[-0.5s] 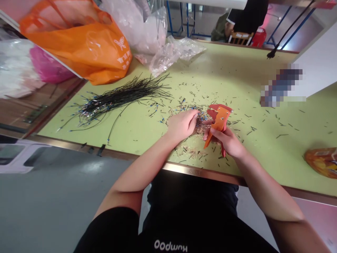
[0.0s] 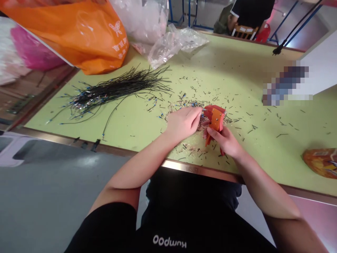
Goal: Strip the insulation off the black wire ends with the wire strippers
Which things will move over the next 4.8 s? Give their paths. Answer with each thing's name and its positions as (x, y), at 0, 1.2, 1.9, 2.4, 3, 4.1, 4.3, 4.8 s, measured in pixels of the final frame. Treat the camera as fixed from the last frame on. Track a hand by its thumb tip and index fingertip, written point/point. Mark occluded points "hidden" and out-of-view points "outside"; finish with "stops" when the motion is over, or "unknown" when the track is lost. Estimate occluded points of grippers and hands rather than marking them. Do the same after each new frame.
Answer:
orange and red wire stripper: (216, 122) (213, 122) (222, 119) (225, 120) (230, 121) (226, 115) (230, 115) (213, 104)
left hand: (198, 113)/(200, 112) (198, 111)/(197, 111) (200, 114)/(200, 114) (210, 124)/(211, 125) (211, 127)/(211, 129) (204, 117)/(203, 119) (210, 124)/(208, 128) (207, 125)/(204, 129)
right hand: (208, 128)/(204, 129) (206, 127)/(202, 127) (217, 121)/(207, 125) (221, 123)/(210, 119) (222, 130)/(215, 128) (221, 115)/(210, 116) (224, 117)/(213, 113) (266, 107)/(220, 105)

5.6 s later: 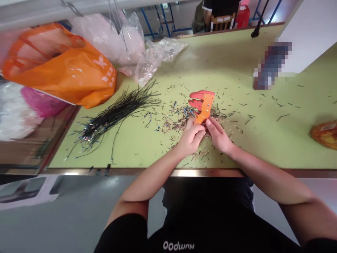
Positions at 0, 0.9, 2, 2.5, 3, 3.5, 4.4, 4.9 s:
orange and red wire stripper: (205, 109) (191, 105) (164, 106) (193, 107) (204, 114) (198, 110) (196, 113) (198, 113)
short black wire: hidden hidden hidden (193, 94) (204, 96) (209, 94) (209, 107) (214, 108)
left hand: (204, 132)/(204, 133) (196, 123)/(200, 124) (165, 111)/(180, 108) (189, 120)/(199, 109) (204, 127)/(202, 120) (200, 123)/(196, 112) (199, 127)/(195, 123) (200, 127)/(194, 119)
right hand: (207, 120)/(200, 123) (199, 121)/(201, 116) (189, 139)/(190, 141) (201, 120)/(198, 111) (207, 114)/(200, 112) (216, 102)/(202, 103) (213, 116)/(210, 110) (229, 109)/(224, 115)

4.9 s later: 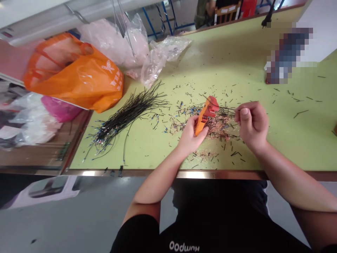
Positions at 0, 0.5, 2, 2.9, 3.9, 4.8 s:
orange and red wire stripper: (206, 113) (183, 101) hidden (198, 113) stops
short black wire: (225, 108) (222, 112) (232, 91) (223, 108) (221, 108) (214, 115)
left hand: (210, 128)/(202, 119) (185, 116)/(176, 109) unknown
right hand: (242, 108)/(236, 115) (231, 116)/(230, 120) (243, 94)/(242, 99) (234, 108)/(229, 112) (229, 108)/(226, 113) (216, 117)/(215, 125)

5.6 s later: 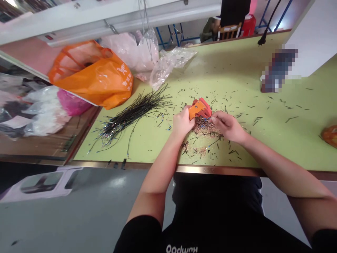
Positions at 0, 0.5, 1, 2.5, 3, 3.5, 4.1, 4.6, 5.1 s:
orange and red wire stripper: (198, 110) (199, 106) hidden (207, 118) (205, 117) (204, 118) (203, 115) stops
short black wire: (210, 117) (211, 113) (212, 114) hidden (218, 111) hidden hidden hidden (214, 111)
right hand: (211, 118)/(212, 124) (214, 116)/(215, 122) (217, 115)/(214, 119) (215, 120)/(210, 122) (214, 118)/(210, 120) (214, 119)/(210, 121) (213, 120)/(209, 121) (213, 119)/(208, 119) (217, 114)/(214, 118)

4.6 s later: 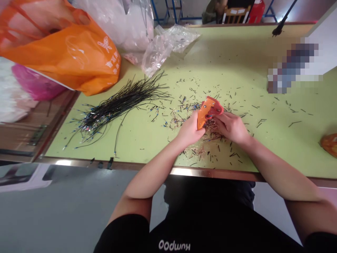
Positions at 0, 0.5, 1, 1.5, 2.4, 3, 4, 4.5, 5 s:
orange and red wire stripper: (205, 112) (205, 111) (210, 114) (211, 119) (196, 108) (205, 116) (207, 119) (208, 116) (209, 114)
left hand: (202, 130)/(203, 115) (204, 128)/(202, 113) (203, 124)/(202, 107) (205, 128)/(207, 124) (202, 125)/(204, 125) (209, 134)/(210, 136) (214, 134)/(209, 137) (218, 128)/(205, 137) (213, 128)/(212, 134)
right hand: (217, 119)/(211, 118) (221, 114)/(217, 117) (222, 111)/(216, 109) (228, 117)/(216, 111) (227, 109)/(222, 108) (228, 112)/(224, 112) (227, 114)/(226, 114) (227, 113)/(224, 118) (229, 110)/(223, 114)

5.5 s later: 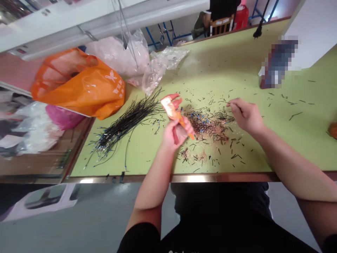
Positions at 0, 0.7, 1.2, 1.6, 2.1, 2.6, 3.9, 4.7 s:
orange and red wire stripper: (174, 112) (200, 123) (196, 121) (195, 118) (195, 118) (169, 111) (196, 120) (186, 116)
short black wire: (225, 103) (214, 113) (212, 113) (214, 110) (215, 110) (231, 99) (217, 110) (216, 111)
left hand: (176, 119)/(181, 125) (206, 136)/(208, 137) (206, 133)/(202, 136) (201, 130)/(201, 137) (200, 135)/(201, 138) (175, 119)/(177, 120) (203, 135)/(202, 137) (190, 129)/(197, 129)
right hand: (231, 104)/(227, 107) (221, 116)/(216, 117) (220, 116)/(216, 118) (223, 112)/(219, 116) (226, 112)/(219, 115) (239, 101)/(234, 104) (226, 112)/(220, 114) (225, 112)/(219, 115)

